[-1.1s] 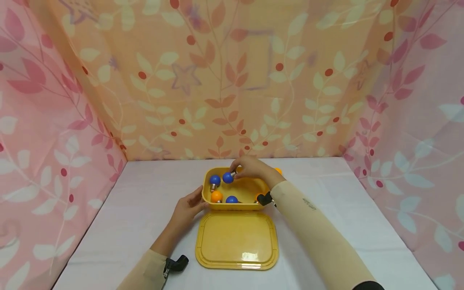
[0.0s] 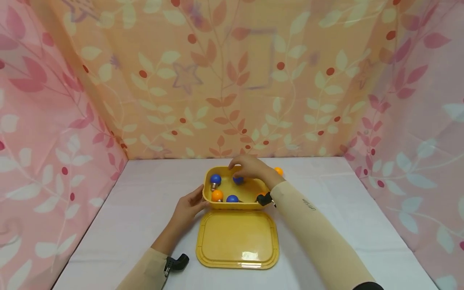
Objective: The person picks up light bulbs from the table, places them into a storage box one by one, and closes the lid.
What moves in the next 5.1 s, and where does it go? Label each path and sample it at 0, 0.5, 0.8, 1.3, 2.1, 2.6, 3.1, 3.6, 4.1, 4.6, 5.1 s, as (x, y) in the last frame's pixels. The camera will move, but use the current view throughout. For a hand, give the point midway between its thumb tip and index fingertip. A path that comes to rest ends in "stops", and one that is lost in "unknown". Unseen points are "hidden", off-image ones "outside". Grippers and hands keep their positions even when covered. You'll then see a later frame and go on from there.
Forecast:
orange light bulb: (278, 172) (278, 172) (278, 172) (278, 172) (278, 173) (277, 172) (278, 172) (280, 170) (277, 158) (265, 162) (257, 171)
right hand: (231, 173) (247, 166) (255, 165) (268, 165) (279, 169) (277, 172) (278, 173) (280, 170) (276, 158) (264, 163) (256, 171)

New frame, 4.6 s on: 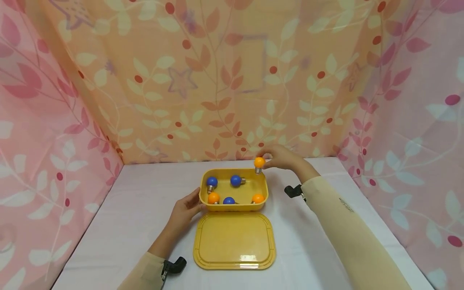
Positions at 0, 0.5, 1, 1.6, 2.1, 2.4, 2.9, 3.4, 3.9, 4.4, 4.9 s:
orange light bulb: (260, 164) (252, 172) (254, 178) (253, 180) stops
left hand: (202, 196) (202, 197) (202, 196) (202, 197) (201, 197) (202, 197) (202, 197) (202, 197) (202, 197) (200, 199) (199, 215)
right hand: (259, 164) (251, 172) (251, 177) (250, 179) (251, 178) (254, 175) (264, 176) (269, 184) (273, 192) (276, 202) (275, 213)

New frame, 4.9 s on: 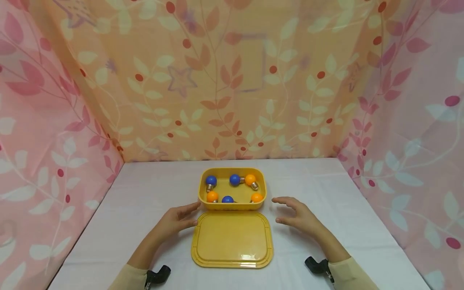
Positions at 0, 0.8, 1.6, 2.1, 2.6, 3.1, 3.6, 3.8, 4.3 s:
yellow plastic lid: (232, 239) (232, 239) (232, 240) (233, 237) (234, 235) (233, 232) (233, 230) (233, 228) (234, 219)
left hand: (198, 213) (197, 233) (198, 234) (196, 232) (195, 230) (194, 226) (193, 224) (192, 223) (194, 214)
right hand: (274, 212) (269, 230) (266, 235) (268, 233) (269, 228) (268, 226) (270, 223) (270, 222) (271, 213)

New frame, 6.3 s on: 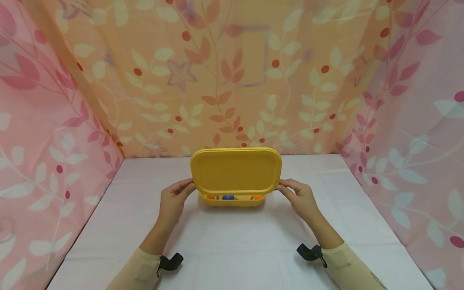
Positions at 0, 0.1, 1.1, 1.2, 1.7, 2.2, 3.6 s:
right hand: (277, 186) (277, 184) (279, 179) (280, 179) (281, 182) (279, 184) (266, 184)

